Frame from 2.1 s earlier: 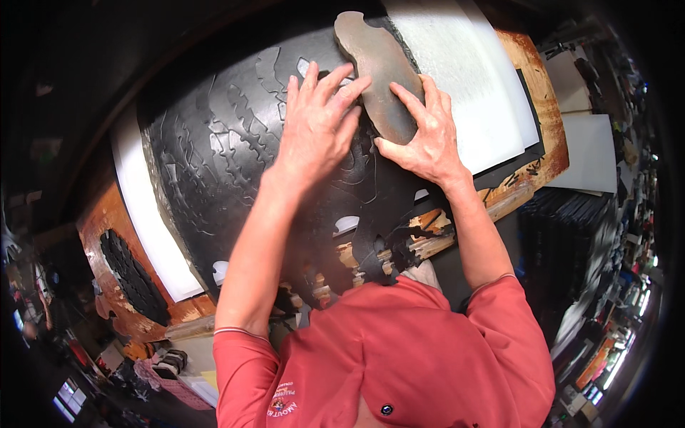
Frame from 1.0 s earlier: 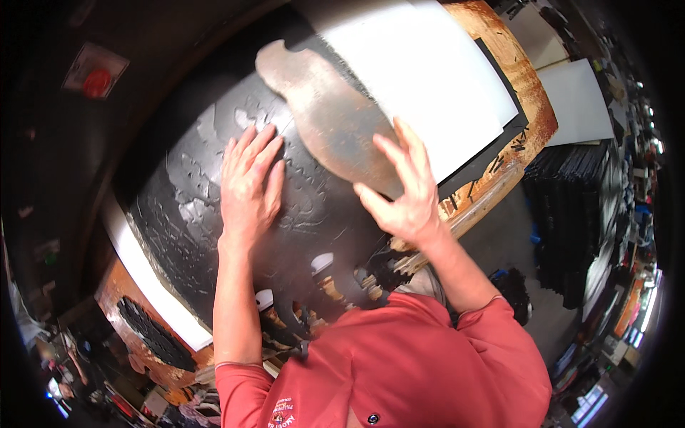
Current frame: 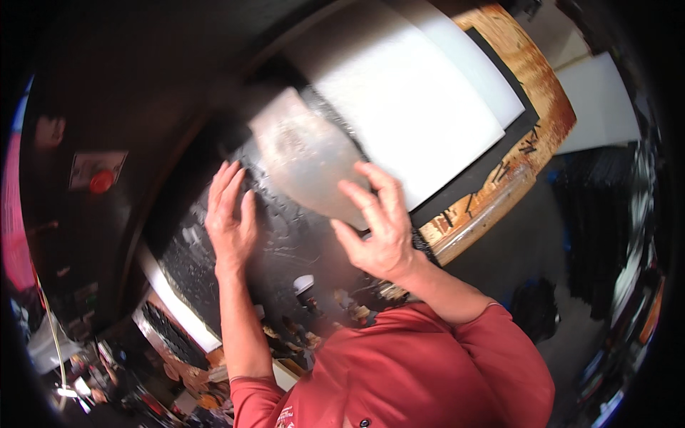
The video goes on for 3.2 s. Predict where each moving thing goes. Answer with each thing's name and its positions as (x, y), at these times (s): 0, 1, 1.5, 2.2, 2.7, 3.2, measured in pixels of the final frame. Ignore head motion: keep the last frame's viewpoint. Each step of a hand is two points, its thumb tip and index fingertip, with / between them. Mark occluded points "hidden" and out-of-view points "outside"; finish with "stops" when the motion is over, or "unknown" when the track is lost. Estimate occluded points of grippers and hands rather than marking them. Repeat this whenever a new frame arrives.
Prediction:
sole-shaped metal cutting die: (310, 158) (359, 154) (336, 157) (303, 137) (313, 141) (345, 165)
left hand: (248, 194)/(243, 171) (208, 186)/(208, 176) (215, 184)/(214, 177) (207, 191)/(207, 182) (279, 309)/(278, 304) (320, 300)/(318, 307)
right hand: (339, 221)/(344, 181) (364, 120)/(386, 51) (315, 160)/(306, 114) (315, 193)/(314, 126) (339, 194)/(331, 149) (369, 139)/(373, 113)

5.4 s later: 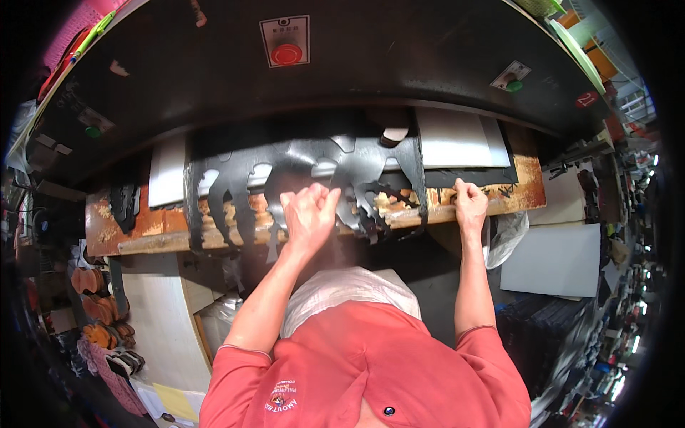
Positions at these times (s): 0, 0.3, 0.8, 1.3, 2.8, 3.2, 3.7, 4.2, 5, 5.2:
sole-shaped metal cutting die: (394, 133) (388, 144) (390, 134) (403, 133) (494, 153) (450, 143) (457, 160) stops
large black rubber sheet: (305, 160) (305, 160) (305, 160) (305, 160) (305, 160) (305, 160) (305, 160) (305, 160) (305, 160) (302, 176)
bunch of notched black rubber cutouts: hidden hidden hidden (378, 121) (378, 132) (375, 112) (394, 122) (398, 122) (434, 126) (425, 126)
worn wooden sliding press table: (316, 180) (311, 207) stops
left hand: (337, 193)/(327, 202) (344, 243)/(335, 251) (334, 231)/(324, 237) (354, 141)/(346, 119) (357, 97)/(363, 104) (358, 93)/(371, 96) (383, 115)/(380, 101) (400, 141)/(382, 131) (371, 151)/(361, 133) (376, 169)/(375, 152)
right hand: (457, 181)/(454, 188) (380, 148)/(405, 123) (373, 143)/(400, 118) (390, 124)/(403, 106) (501, 143)/(506, 127) (439, 136)/(447, 120) (400, 96)/(392, 95) (407, 101)/(401, 121) (453, 102)/(442, 114) (432, 108)/(429, 96)

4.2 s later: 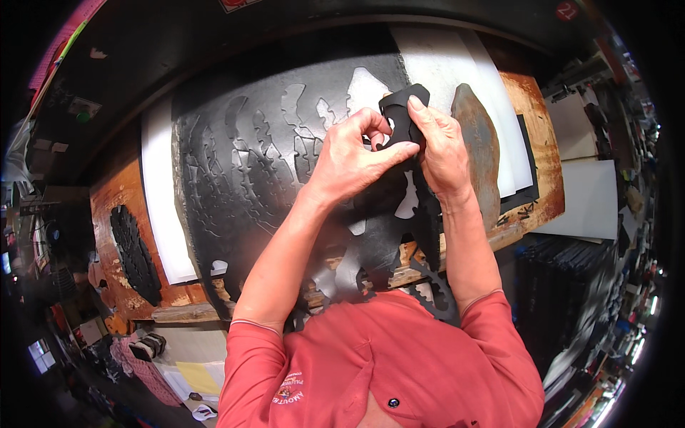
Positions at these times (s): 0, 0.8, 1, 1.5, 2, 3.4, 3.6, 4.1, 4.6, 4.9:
large black rubber sheet: (298, 182) (298, 182) (301, 187) (298, 186) (298, 186) (298, 186) (298, 186) (294, 192) (290, 192) (290, 204)
bunch of notched black rubber cutouts: (400, 123) (447, 125) (436, 127) (439, 115) (456, 116) (380, 15) (244, 160) (209, 187) (207, 187) (222, 176)
left hand: (406, 152)/(382, 139) (372, 168)/(355, 146) (381, 180)/(378, 161) (373, 123)/(368, 109) (371, 134)/(365, 120) (274, 194)/(260, 181) (204, 241)/(188, 234) (200, 227)/(204, 222) (199, 217)/(208, 213) (201, 227)/(190, 216)
right hand: (409, 99)/(405, 127) (473, 96)/(458, 111) (445, 108)/(439, 90) (457, 99)/(445, 74) (501, 74)/(492, 61) (413, 20)/outside (267, 184)/(240, 171) (226, 192)/(203, 187) (220, 224)/(208, 205) (224, 205)/(228, 189)

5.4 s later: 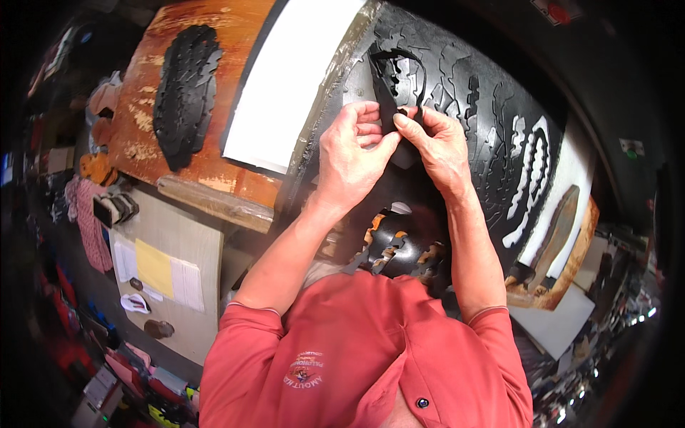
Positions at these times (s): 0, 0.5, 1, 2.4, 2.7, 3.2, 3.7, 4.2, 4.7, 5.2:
large black rubber sheet: (428, 166) (428, 166) (424, 160) (424, 163) (424, 167) (418, 169) (417, 168) (412, 169) (420, 161) (427, 146)
bunch of notched black rubber cutouts: (396, 91) (403, 94) (456, 81) (401, 90) (396, 87) (403, 85) (400, 85) (404, 88) (412, 78) (537, 92)
left hand: (400, 135)/(375, 106) (380, 128)/(373, 103) (378, 116)/(381, 115) (379, 117)/(384, 112) (380, 112)/(383, 105) (373, 111)/(371, 105) (373, 113)/(372, 110) (358, 112)/(358, 111) (369, 103)/(371, 104) (333, 88)/(341, 102)
right hand: (396, 117)/(392, 119) (411, 118)/(410, 114) (472, 89)/(477, 83) (392, 124)/(401, 117) (389, 119)/(403, 119) (393, 114)/(405, 123) (387, 119)/(405, 118) (404, 109)/(404, 111) (412, 102)/(407, 109) (552, 105)/(548, 104)

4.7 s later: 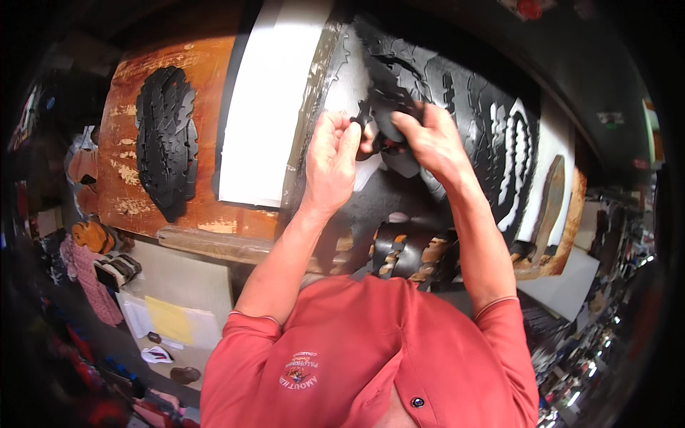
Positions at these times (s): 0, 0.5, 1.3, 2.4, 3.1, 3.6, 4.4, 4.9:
large black rubber sheet: (412, 171) (417, 156) (422, 160) (422, 160) (422, 160) (420, 185) (421, 187) (432, 199)
bunch of notched black rubber cutouts: (391, 91) (509, 79) (558, 90) (403, 42) (514, 49) (476, 114) (458, 144) (456, 146)
left hand: (355, 126)/(357, 126) (318, 116)/(327, 129) (377, 102)/(370, 86) (390, 63)/(379, 79) (354, 96)/(351, 88) (397, 160)/(398, 165) (395, 153)/(394, 146) (455, 201)/(447, 165)
right hand: (395, 116)/(390, 123) (526, 89)/(521, 88) (573, 116)/(566, 111) (405, 59)/(417, 55) (512, 55)/(498, 59) (479, 144)/(483, 132) (465, 163)/(458, 163) (464, 164)/(450, 165)

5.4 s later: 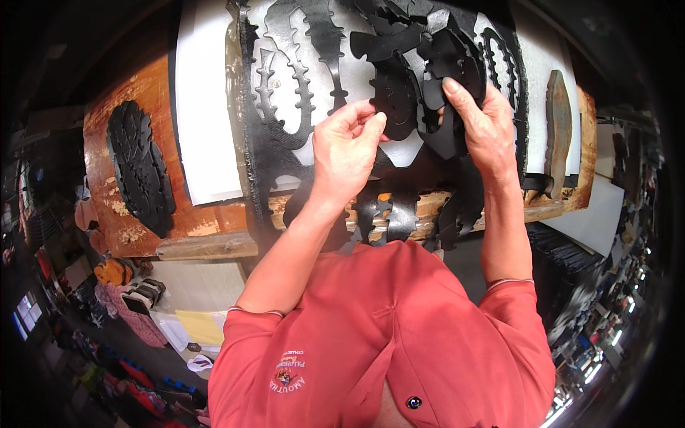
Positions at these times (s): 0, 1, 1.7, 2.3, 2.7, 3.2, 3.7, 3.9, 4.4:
large black rubber sheet: (380, 150) (382, 143) (378, 123) (413, 128) stops
bunch of notched black rubber cutouts: (433, 80) (387, 68) (443, 52) (495, 86) (462, 84) (453, 91) (488, 93) (479, 89) (478, 91)
left hand: (381, 116)/(382, 110) (381, 119)/(380, 107) (320, 114)/(324, 107) (394, 136)/(381, 100) (432, 113)/(421, 107) (429, 106)/(437, 99) (482, 142)/(459, 108) (493, 141)/(472, 118) (463, 129)/(453, 78)
right hand: (447, 80)/(438, 85) (402, 124)/(406, 114) (462, 60)/(457, 56) (508, 119)/(511, 105) (472, 131)/(479, 108) (455, 127)/(469, 111) (500, 97)/(486, 99) (484, 100)/(473, 106) (475, 102)/(464, 100)

